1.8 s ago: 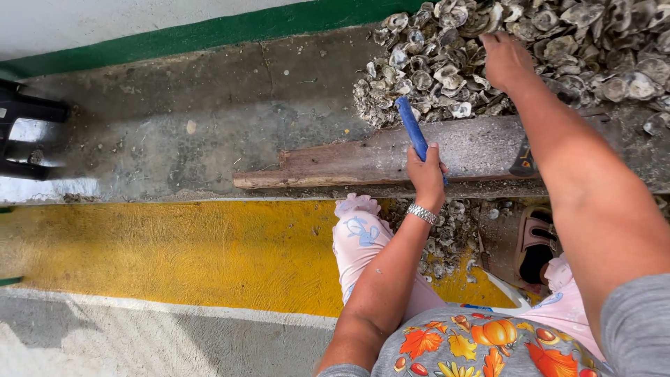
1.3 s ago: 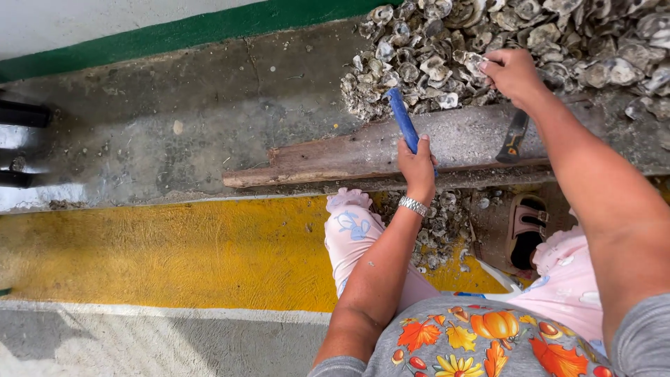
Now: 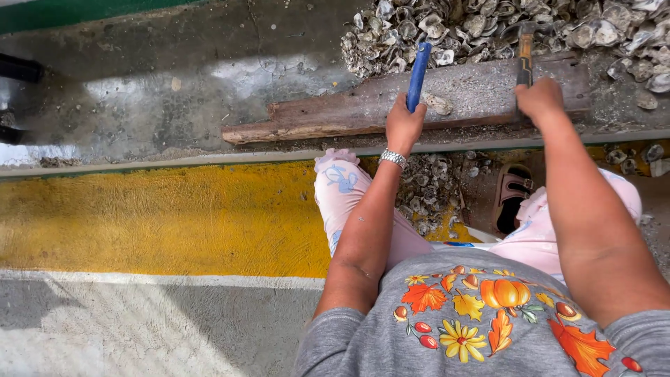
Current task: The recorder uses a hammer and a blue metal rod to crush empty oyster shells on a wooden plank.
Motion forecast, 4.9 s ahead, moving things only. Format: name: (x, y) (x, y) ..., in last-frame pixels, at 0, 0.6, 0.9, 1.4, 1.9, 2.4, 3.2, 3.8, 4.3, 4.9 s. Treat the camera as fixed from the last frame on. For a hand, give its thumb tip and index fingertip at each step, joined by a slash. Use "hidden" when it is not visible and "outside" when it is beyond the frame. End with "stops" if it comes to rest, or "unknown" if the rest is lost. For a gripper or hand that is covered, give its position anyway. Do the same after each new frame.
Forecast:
blue metal rod: (418, 76) (418, 95) (421, 96) (422, 96) (421, 97) (424, 95) (408, 89) (422, 93) (384, 90) (406, 112)
orange and black hammer: (524, 65) (483, 109) (477, 109) (479, 108) (475, 113) (472, 119) (518, 87) (511, 108) stops
left hand: (422, 105)/(415, 105) (418, 121)/(408, 113) (417, 123)/(406, 109) (418, 124)/(408, 110) (418, 124)/(408, 110) (417, 126)/(409, 117) (413, 113)/(403, 106) (416, 120)/(406, 110) (396, 111)/(391, 106) (400, 127)/(392, 122)
right hand: (518, 90)/(531, 83) (490, 140)/(500, 108) (487, 139)/(491, 102) (489, 138)/(493, 103) (489, 143)/(489, 108) (483, 138)/(470, 128) (515, 104)/(529, 97) (458, 195)/(466, 201) (432, 205)/(438, 206) (434, 198)/(443, 198)

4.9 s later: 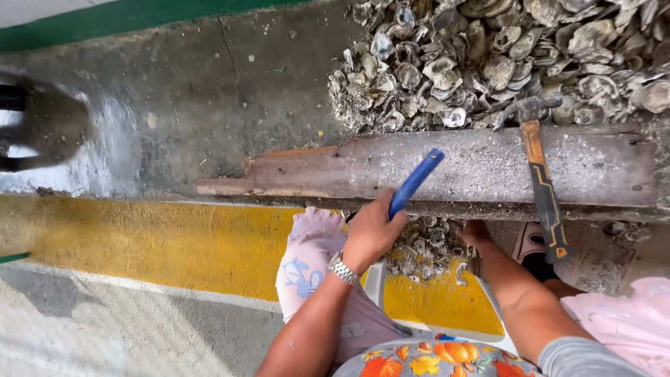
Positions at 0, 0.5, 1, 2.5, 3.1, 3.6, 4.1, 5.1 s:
blue metal rod: (412, 185) (423, 180) (424, 171) (404, 125) (412, 130) (443, 157) (445, 155) (452, 160)
orange and black hammer: (541, 178) (541, 178) (541, 178) (541, 178) (541, 178) (545, 189) (517, 291) outside
small gray oyster shell: hidden hidden hidden hidden (528, 112) (466, 193) stops
left hand: (403, 206)/(395, 194) (414, 199)/(404, 191) (427, 205)/(414, 187) (418, 155)/(409, 143) (423, 162)/(414, 150) (440, 179)/(429, 163) (441, 176)/(432, 161) (445, 184)/(436, 167)
right hand: (455, 226)/(466, 225) (483, 247)/(485, 245) outside (531, 104)/(527, 100) (536, 97)/(532, 84) (540, 195)/(569, 172) (520, 254)/(541, 211) (510, 241)/(524, 199)

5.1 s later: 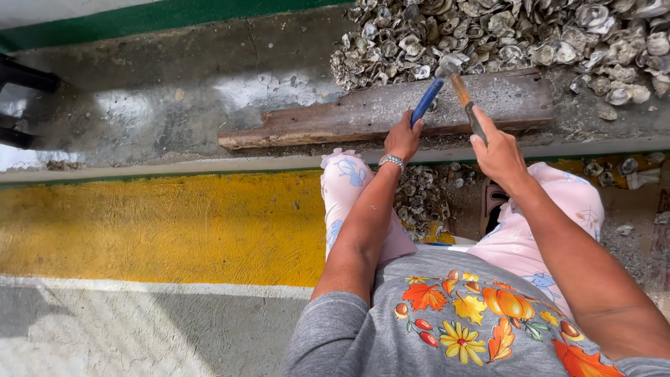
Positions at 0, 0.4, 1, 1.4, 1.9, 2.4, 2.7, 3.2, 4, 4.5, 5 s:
blue metal rod: (425, 103) (431, 104) (449, 106) (413, 94) (398, 99) (396, 99) (395, 99) (391, 79) (380, 71) (380, 67) (386, 71)
orange and black hammer: (469, 109) (490, 99) stops
small gray oyster shell: (433, 105) (433, 105) (474, 98) (508, 93) hidden hidden hidden hidden hidden hidden hidden
left hand: (422, 120)/(413, 113) (426, 119)/(419, 114) (441, 125)/(432, 114) (417, 111)/(410, 105) (404, 112)/(400, 110) (403, 113)/(402, 115) (402, 113)/(402, 115) (397, 94)/(400, 102) (395, 82)/(394, 87) (395, 82)/(394, 83) (400, 86)/(399, 89)
right hand: (472, 140)/(477, 106) (494, 114)/(500, 92) (472, 102)/(471, 113) (511, 101)/(508, 102) (602, 247)/(603, 250) (596, 168)/(586, 174) (591, 163)/(595, 171) (599, 168)/(600, 174) (425, 60)/(428, 51) (426, 37)/(427, 27) (452, 48)/(447, 42)

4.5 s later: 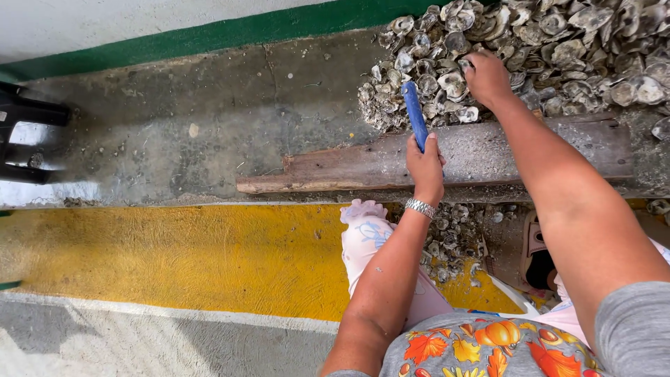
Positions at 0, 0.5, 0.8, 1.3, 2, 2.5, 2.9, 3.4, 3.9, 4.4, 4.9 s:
blue metal rod: (416, 116) (422, 121) (439, 125) (475, 148) (473, 150) (471, 154) (473, 156) (508, 175) (511, 182) (516, 183) (513, 179)
orange and black hammer: (538, 116) (538, 116) (538, 116) (550, 151) (578, 171) (546, 180) (562, 158) (550, 156) stops
round whitish oyster shell: hidden (500, 107) (496, 176) (496, 176) (496, 176) (496, 176) (496, 176) (539, 186) (555, 191) (567, 195) (567, 174)
left hand: (433, 135)/(431, 134) (438, 139)/(436, 140) (446, 146)/(444, 146) (468, 163)/(458, 160) (465, 167)/(454, 157) (464, 168)/(453, 159) (469, 172)/(459, 167) (496, 198)/(483, 181) (498, 204)/(491, 186) stops
right hand: (467, 71)/(468, 60) (500, 94)/(494, 86) (522, 164)/(529, 142) (547, 193)/(558, 174) (559, 219)/(586, 184) (546, 213)/(568, 180) (558, 181)/(567, 154) (523, 168)/(532, 176) (536, 168)/(541, 176) (538, 168)/(550, 177) (551, 156)/(557, 166)

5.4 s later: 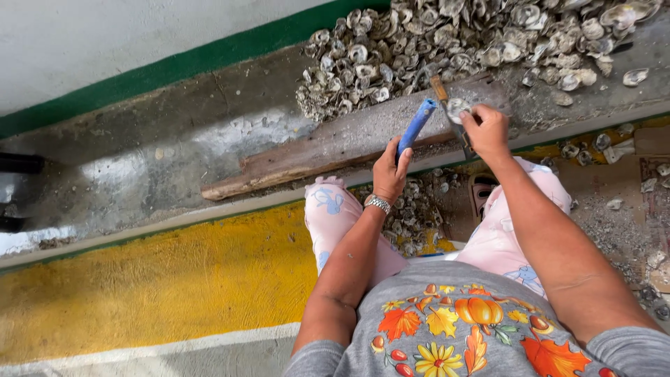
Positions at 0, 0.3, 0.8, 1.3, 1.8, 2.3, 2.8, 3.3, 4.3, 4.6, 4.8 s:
blue metal rod: (415, 128) (387, 125) (362, 128) (350, 128) (348, 137) (346, 130) (351, 122) (352, 121) (399, 118) stops
round whitish oyster shell: (457, 110) (554, 116) hidden hidden hidden hidden hidden hidden hidden hidden hidden
white oyster shell with dark center: hidden hidden hidden hidden hidden hidden hidden (334, 33) (413, 124) stops
left hand: (412, 149)/(405, 136) (391, 143)/(388, 141) (369, 140)/(376, 145) (360, 138)/(367, 143) (357, 146)/(358, 149) (358, 141)/(362, 144) (362, 137)/(366, 135) (362, 133)/(367, 133) (399, 133)/(394, 132) stops
right hand: (462, 112)/(470, 118) (555, 125)/(558, 123) (584, 176)/(586, 176) (510, 117)/(517, 108) (462, 146)/(482, 114) (457, 143)/(475, 112) (375, 70)/(363, 61) (401, 48)/(401, 46) (458, 134)/(463, 130) (461, 138)/(460, 137) (466, 145)/(467, 139)

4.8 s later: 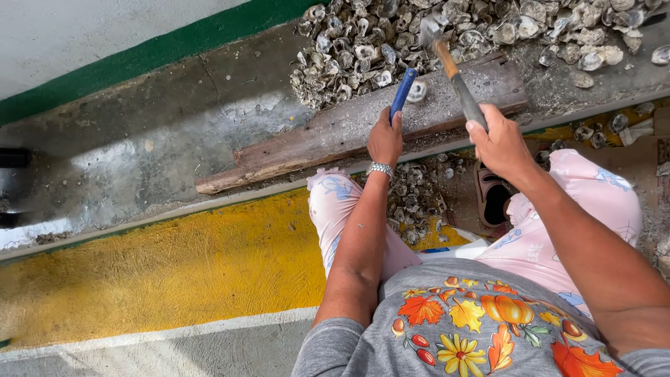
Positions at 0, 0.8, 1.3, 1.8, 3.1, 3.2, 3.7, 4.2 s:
orange and black hammer: (460, 87) (462, 84) (445, 100) (444, 100) (460, 76) stops
white oyster shell with dark center: (416, 91) (416, 91) (416, 91) (416, 91) (416, 91) (416, 91) (445, 113) (539, 165)
left hand: (398, 112)/(390, 108) (396, 108)/(390, 106) (397, 113)/(390, 109) (398, 114)/(391, 112) (402, 116)/(396, 107) (402, 117)/(397, 109) (404, 118)/(400, 113) (394, 127)/(387, 131)
right hand: (469, 123)/(470, 117) (463, 126)/(464, 114) (463, 128)/(464, 120) (461, 131)/(461, 126) (486, 92)/(482, 89) (476, 103)/(473, 98) (439, 113)/(447, 116) (474, 117)/(479, 113)

